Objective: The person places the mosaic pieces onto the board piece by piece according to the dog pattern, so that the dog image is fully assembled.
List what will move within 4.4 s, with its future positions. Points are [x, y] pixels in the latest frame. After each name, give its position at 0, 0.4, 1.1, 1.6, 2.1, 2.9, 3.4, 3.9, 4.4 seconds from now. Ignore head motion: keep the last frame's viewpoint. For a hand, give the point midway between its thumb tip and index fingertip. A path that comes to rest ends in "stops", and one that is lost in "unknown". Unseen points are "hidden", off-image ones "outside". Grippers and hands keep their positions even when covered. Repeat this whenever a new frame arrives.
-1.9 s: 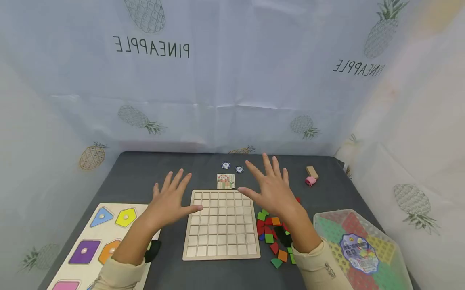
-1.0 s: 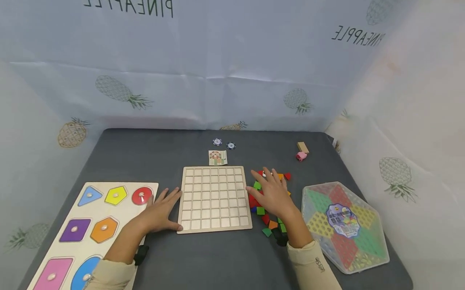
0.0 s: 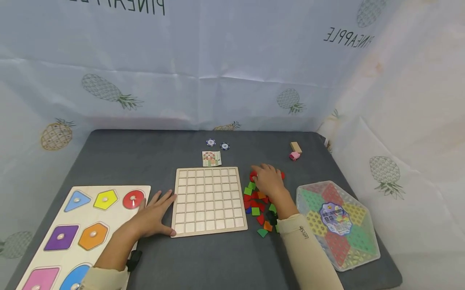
red quarter-circle tile: [254, 173] [253, 174] [254, 173] [252, 173] [238, 163] [193, 173] stops
right hand: [252, 173] [252, 174] [254, 177] [253, 177] [237, 165] [190, 175] stops

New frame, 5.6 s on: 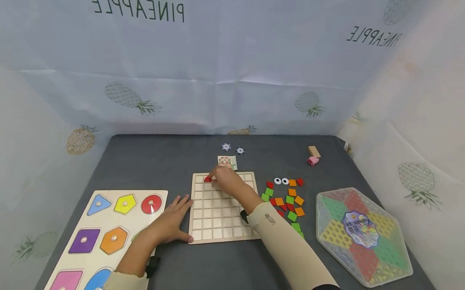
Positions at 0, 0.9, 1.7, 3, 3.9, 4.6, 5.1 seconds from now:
orange square tile: [292, 183] hidden [292, 180] [241, 172] [215, 178] stops
right hand: [208, 181] [278, 178] [293, 182] [239, 175] [214, 180] [214, 179] [219, 179]

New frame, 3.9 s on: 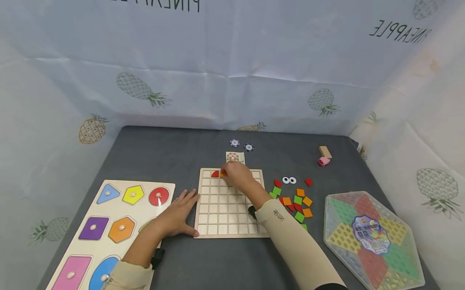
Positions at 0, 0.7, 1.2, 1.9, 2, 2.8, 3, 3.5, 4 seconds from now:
red quarter-circle tile: [278, 184] [278, 184] [278, 184] [278, 184] [278, 184] [278, 182] [277, 181] [266, 172] [240, 171]
right hand: [221, 176] [221, 175] [227, 175] [274, 180] [278, 181] [279, 185] [278, 185] [265, 175] [238, 172]

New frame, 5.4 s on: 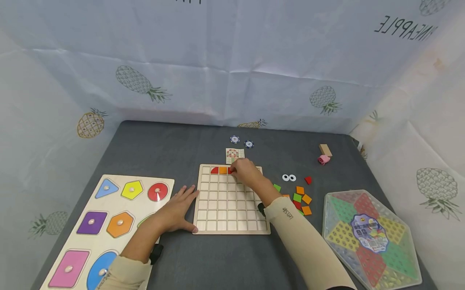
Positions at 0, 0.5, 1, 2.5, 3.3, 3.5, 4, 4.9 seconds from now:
red quarter-circle tile: [309, 180] [309, 180] [309, 180] hidden [233, 171] [221, 176] [209, 177] [205, 177]
right hand: [230, 175] [239, 170] [264, 175] [307, 179] [230, 175] [217, 177] [206, 178] [202, 178]

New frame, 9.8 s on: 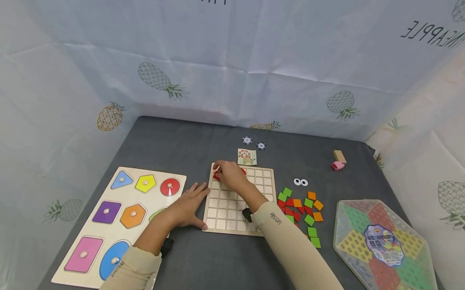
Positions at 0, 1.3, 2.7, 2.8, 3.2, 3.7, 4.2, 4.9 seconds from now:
round black-and-white eye tile: [297, 182] [297, 182] [297, 182] [297, 182] [297, 182] [299, 181] [288, 172] [238, 175]
right hand: [214, 173] [215, 177] [281, 174] [289, 175] [299, 181] [298, 182] [284, 173] [233, 177]

